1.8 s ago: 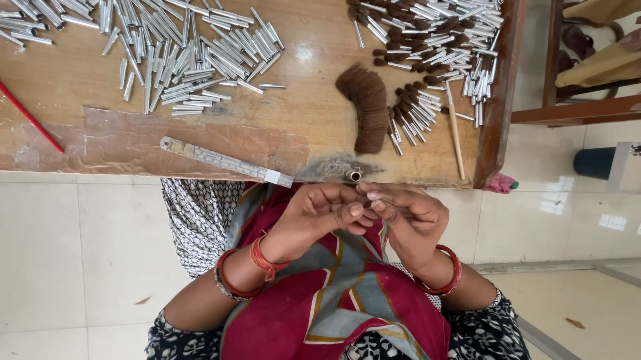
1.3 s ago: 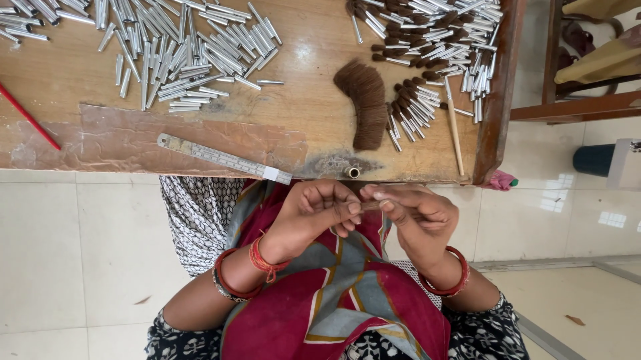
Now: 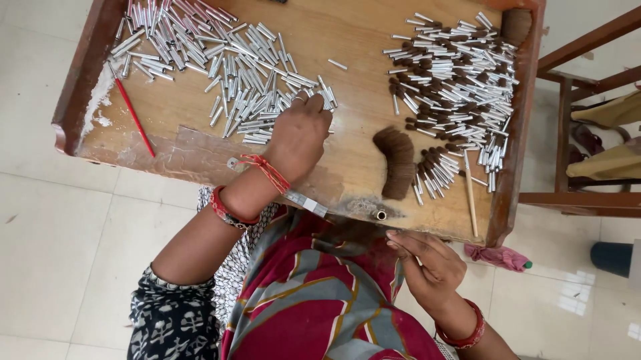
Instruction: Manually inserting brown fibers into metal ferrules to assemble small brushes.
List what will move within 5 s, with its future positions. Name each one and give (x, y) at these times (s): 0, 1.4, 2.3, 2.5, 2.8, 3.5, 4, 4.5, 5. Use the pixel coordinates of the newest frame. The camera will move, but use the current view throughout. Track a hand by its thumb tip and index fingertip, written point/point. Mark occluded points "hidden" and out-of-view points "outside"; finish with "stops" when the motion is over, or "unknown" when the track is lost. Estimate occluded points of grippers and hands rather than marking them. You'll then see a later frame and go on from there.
wooden stick with metal tip: (471, 194) (471, 194) (471, 194) (471, 194) (471, 194) (471, 194) (476, 191) (429, 235) (409, 240)
silver metal ferrule: hidden (377, 236) (377, 234) (378, 235) (381, 239) (381, 232) (364, 212) (359, 195) (363, 200)
small tuft of brown fibers: (382, 234) (388, 240) (395, 245) (392, 243) (392, 244) (392, 235) hidden hidden hidden
left hand: (324, 134)/(321, 131) (368, 228)/(367, 223) (369, 234)/(367, 223) (372, 237)/(370, 225) (370, 235)/(369, 229) (369, 235)/(365, 227) (363, 218)/(364, 210) (355, 199)/(354, 191) (358, 204)/(356, 194)
right hand: (399, 243)/(396, 232) (387, 241)/(392, 230) (388, 257)/(404, 220) (392, 251)/(395, 233) (394, 251)/(396, 234) (384, 249)/(395, 227) (446, 203)/(462, 190) (421, 229)/(423, 218) (402, 238)/(399, 221)

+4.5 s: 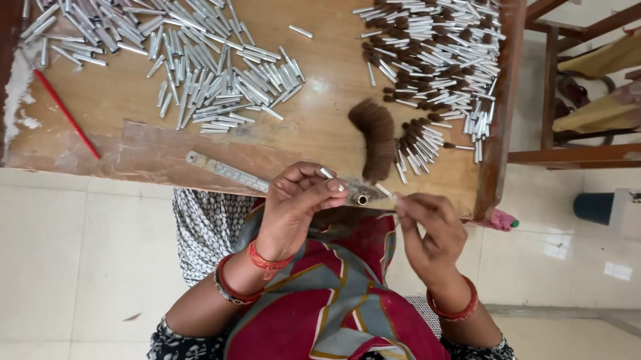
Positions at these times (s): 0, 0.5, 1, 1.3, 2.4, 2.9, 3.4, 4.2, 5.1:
wooden stick with metal tip: (411, 213) (389, 221) (420, 202) (468, 162) (454, 161) stops
silver metal ferrule: (332, 179) (336, 184) (328, 175) (352, 201) (360, 210) (332, 218) (307, 205) (399, 171) (404, 175)
small tuft of brown fibers: hidden hidden (325, 165) (332, 176) (356, 212) (323, 215) (299, 202) hidden hidden
left hand: (328, 184)/(326, 175) (331, 189)/(328, 178) (331, 191)/(327, 177) (350, 212)/(351, 197) (354, 225)/(355, 209) (305, 233)/(309, 219) (263, 210)/(272, 189) (322, 180)/(313, 154) (376, 183)/(390, 115)
right hand: (401, 208)/(402, 197) (383, 219)/(377, 203) (416, 203)/(413, 188) (428, 181)/(430, 174) (367, 215)/(368, 203) (340, 226)/(338, 214) (320, 213)/(312, 202) (411, 171)/(412, 159) (389, 206)/(382, 193)

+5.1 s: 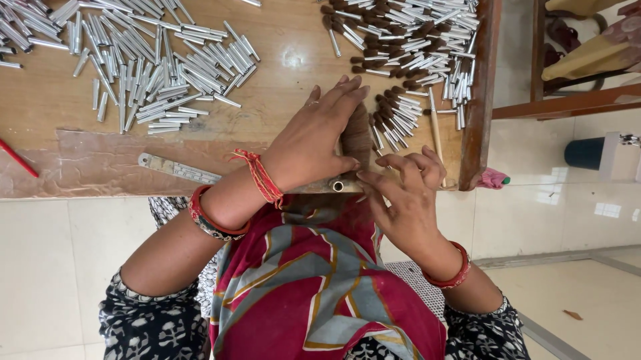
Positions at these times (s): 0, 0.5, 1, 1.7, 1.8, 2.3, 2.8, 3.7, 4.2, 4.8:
small tuft of brown fibers: hidden hidden hidden (352, 183) (350, 185) (345, 212) (346, 215) hidden hidden hidden
left hand: (355, 164)/(362, 88) (349, 165)/(370, 90) (352, 165)/(367, 89) (333, 156)/(319, 94) (314, 164)/(300, 115) (341, 221)/(342, 206) (347, 222)/(346, 224) (334, 194)/(342, 174) (332, 197)/(337, 170) (327, 197)/(328, 155)
right hand: (371, 188)/(362, 175) (365, 184)/(360, 177) (365, 184)/(364, 178) (363, 193)/(355, 178) (363, 196)/(354, 181) (356, 214)/(355, 209) (350, 229)/(351, 212) (357, 190)/(356, 180) (351, 208)/(357, 178) (342, 199)/(344, 174)

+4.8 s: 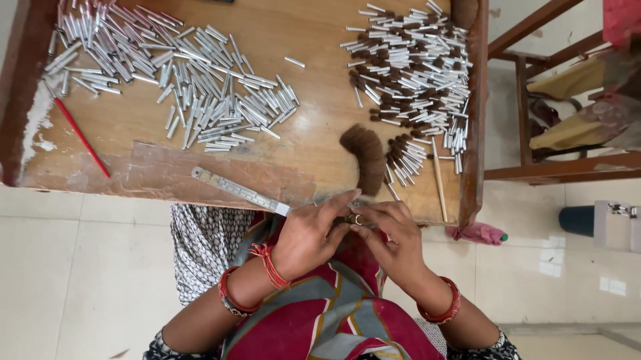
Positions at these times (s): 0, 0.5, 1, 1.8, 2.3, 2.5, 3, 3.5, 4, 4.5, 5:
small tuft of brown fibers: (357, 218) (353, 213) (352, 215) (349, 212) (350, 212) (362, 216) (359, 232) (367, 232) (356, 241) (353, 246) (362, 237)
left hand: (346, 225)/(352, 187) (352, 229)/(345, 203) (352, 230)/(342, 208) (340, 223)/(338, 216) (345, 227)/(340, 213) (348, 232)/(339, 217) (346, 229)/(358, 238) (352, 233)/(354, 235) (354, 246)/(353, 246) (349, 249)/(348, 250) (259, 162)/(258, 153)
right hand: (358, 229)/(362, 206) (360, 223)/(358, 204) (361, 225)/(358, 206) (352, 220)/(352, 204) (360, 211)/(358, 205) (372, 217)/(371, 210) (370, 234)/(367, 227) (390, 231)/(386, 223) (367, 252)/(363, 232) (365, 253)/(359, 241) (375, 240)/(373, 228)

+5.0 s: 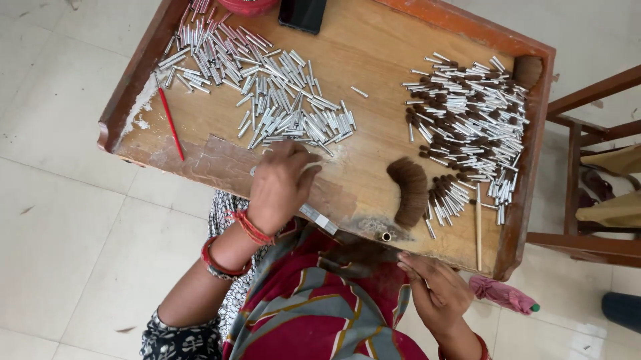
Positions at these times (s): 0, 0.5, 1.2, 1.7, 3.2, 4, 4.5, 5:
silver metal ferrule: hidden hidden (404, 272) (388, 247) (384, 253) stops
small tuft of brown fibers: (395, 259) (398, 259) (403, 256) (407, 254) (394, 260) (399, 262) (400, 263) (399, 256)
left hand: (315, 170)/(316, 162) (344, 138)/(346, 132) (409, 285)/(410, 274) (385, 249)/(385, 239) (376, 244)/(375, 240) (376, 249)/(375, 243) (380, 251)/(379, 247) (375, 250)/(374, 242)
right hand: (406, 264)/(408, 252) (409, 266)/(411, 256) (415, 261)/(420, 252) (422, 252)/(422, 242) (396, 263)/(398, 251) (387, 272)/(400, 238) (398, 271)/(407, 250) (398, 270)/(411, 249)

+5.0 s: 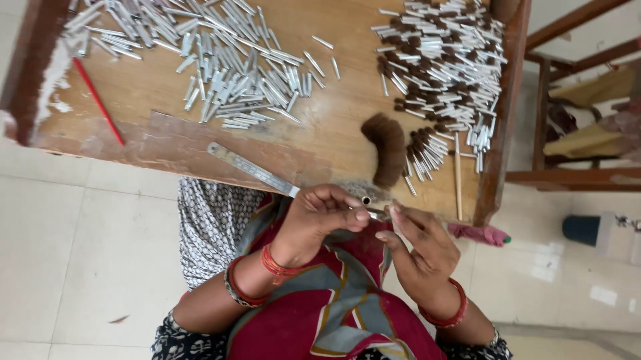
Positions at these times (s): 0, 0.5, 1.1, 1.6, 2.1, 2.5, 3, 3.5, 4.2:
wooden stick with metal tip: (458, 177) (458, 177) (461, 176) (406, 221) (402, 221) (414, 217) (454, 170) stops
silver metal ferrule: (369, 214) (370, 213) (358, 187) (353, 175) (360, 184) (350, 169) (379, 196) (380, 211) (382, 217)
small tuft of brown fibers: (383, 217) (382, 215) hidden hidden hidden (354, 162) (377, 192) (376, 203) (374, 218)
left hand: (356, 213)/(355, 205) (357, 211)/(356, 205) (355, 188)/(357, 183) (351, 176)/(352, 170) (360, 190)/(356, 184) (352, 179)/(354, 164) (372, 206)/(374, 195) (375, 219)/(373, 210) (374, 227)/(378, 216)
right hand: (382, 232)/(394, 210) (371, 235)/(383, 207) (451, 174)/(471, 157) (402, 217)/(398, 200) (393, 217)/(391, 203) (410, 214)/(403, 195) (386, 206)/(389, 193) (386, 214)/(388, 207) (390, 218)/(394, 213)

